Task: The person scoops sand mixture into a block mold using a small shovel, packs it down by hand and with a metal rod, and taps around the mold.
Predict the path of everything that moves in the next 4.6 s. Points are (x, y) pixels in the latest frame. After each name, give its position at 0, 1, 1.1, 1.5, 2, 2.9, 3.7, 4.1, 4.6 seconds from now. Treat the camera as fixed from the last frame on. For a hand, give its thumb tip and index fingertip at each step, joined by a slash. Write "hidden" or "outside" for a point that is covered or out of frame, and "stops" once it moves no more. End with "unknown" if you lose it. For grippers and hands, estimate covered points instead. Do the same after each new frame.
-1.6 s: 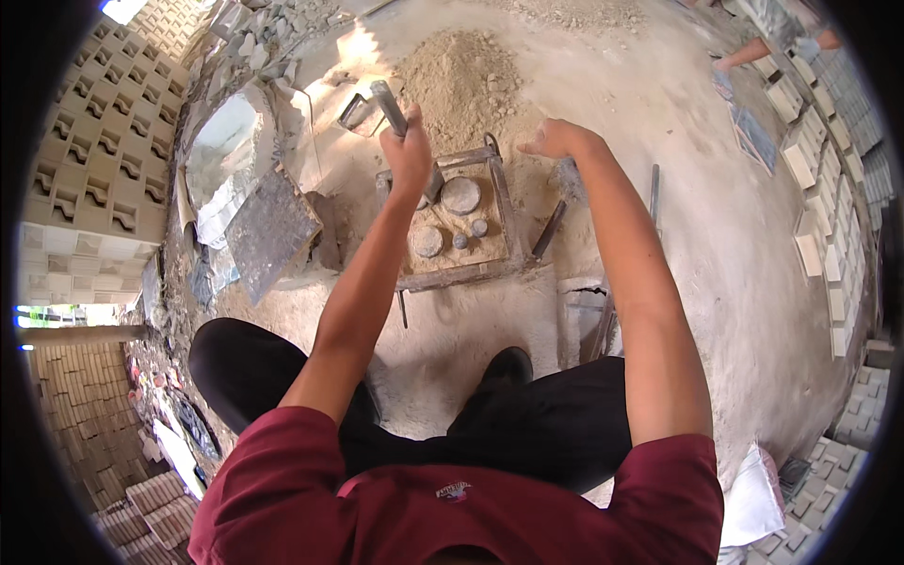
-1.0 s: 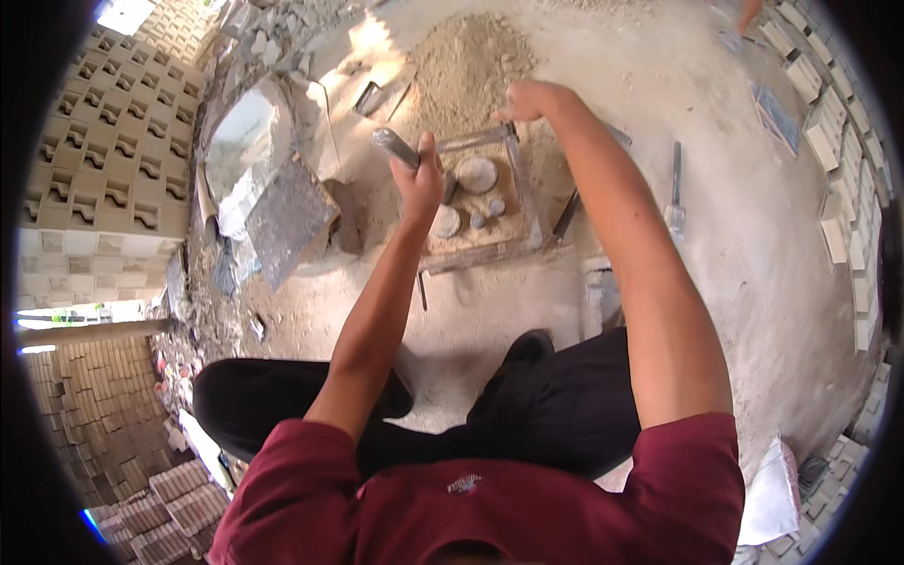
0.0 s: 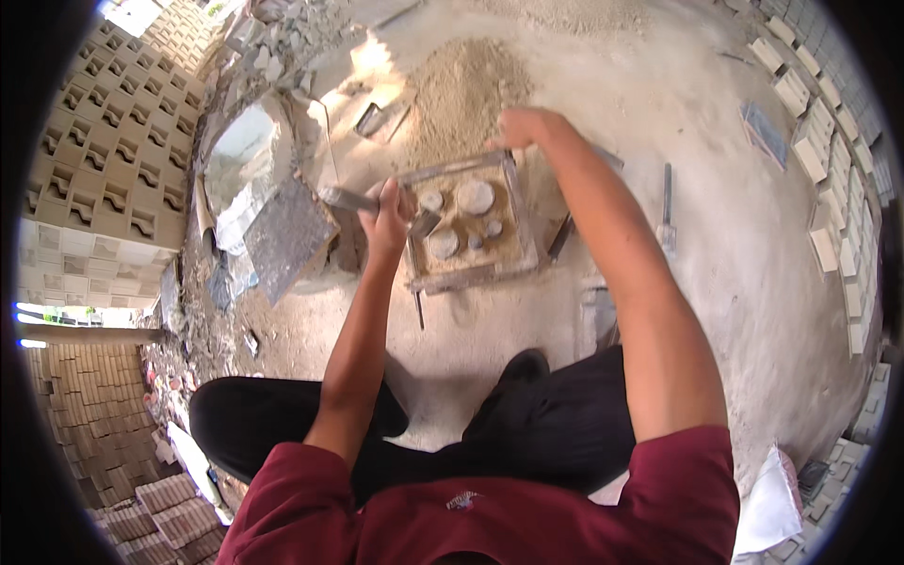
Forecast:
long metal tamping rod with flat head: (384, 210) (374, 176) (374, 178) (385, 184) (412, 157) (455, 85) (439, 120) (482, 119) (474, 133)
left hand: (398, 164)/(399, 192) (374, 151)/(389, 173) (373, 153)/(389, 173) (381, 159)/(395, 178) (403, 171)/(403, 154) (413, 169)/(423, 176) (410, 169)/(419, 179) stops
right hand: (493, 141)/(521, 134) (498, 150)/(520, 137) (500, 153)/(521, 140) (472, 142)/(500, 136) (382, 113)/(388, 127) outside/(461, 27) (437, 54)/(445, 92) (491, 52)/(491, 88) (452, 83)/(474, 116)

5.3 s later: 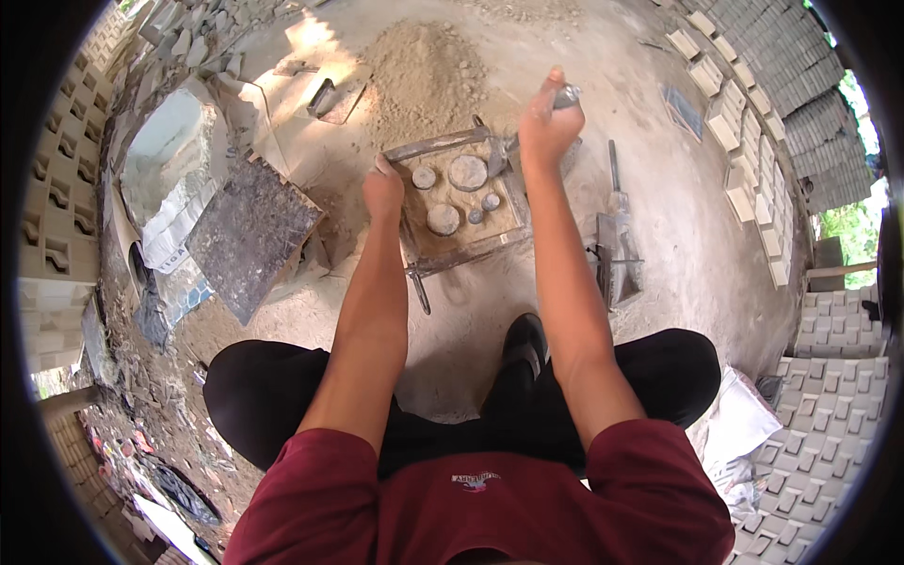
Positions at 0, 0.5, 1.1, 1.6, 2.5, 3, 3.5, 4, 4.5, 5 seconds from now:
long metal tamping rod with flat head: (525, 136) (513, 134) (522, 157) (525, 162) (487, 153) (464, 162) (467, 143) (534, 123) (532, 218) (528, 253)
left hand: (381, 154)/(386, 172) (381, 153)/(386, 173) (380, 153)/(387, 175) (379, 152)/(388, 176) (382, 162)/(391, 177) (384, 165)/(396, 179) (378, 145)/(372, 151) (547, 110)/(549, 114) (540, 221)/(537, 226) (530, 257)/(530, 253)
right hand: (545, 72)/(533, 103) (530, 60)/(524, 101) (561, 77)/(537, 121) (579, 89)/(549, 123) (518, 80)/(500, 126) (489, 83)/(476, 130) (484, 52)/(475, 98) outside/(543, 39) (553, 157)/(578, 170) (545, 243)/(562, 234)

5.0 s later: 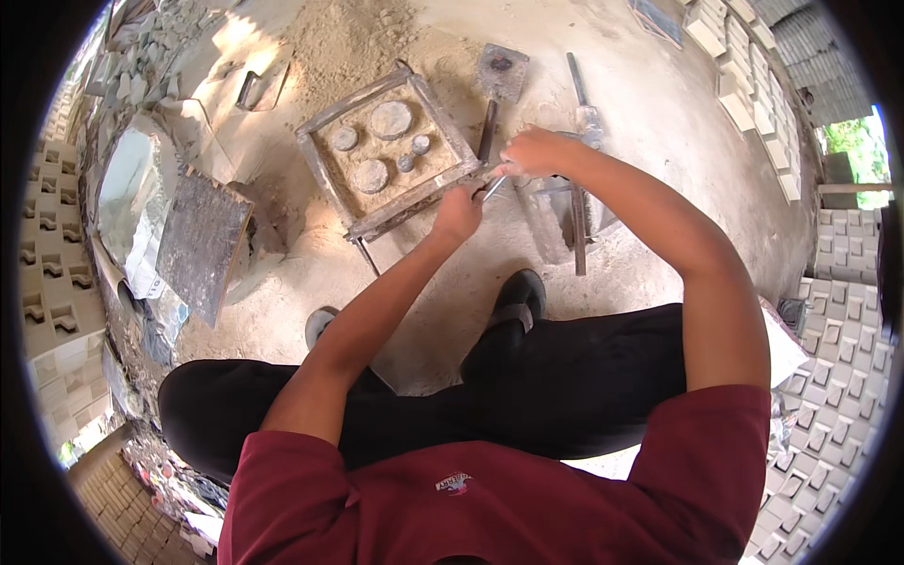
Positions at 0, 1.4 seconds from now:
square metal paddle with dark handle: (494, 99) (538, 77)
left hand: (487, 196)/(487, 192) (308, 137)/(295, 136)
right hand: (502, 177)/(523, 164) (527, 80)/(541, 85)

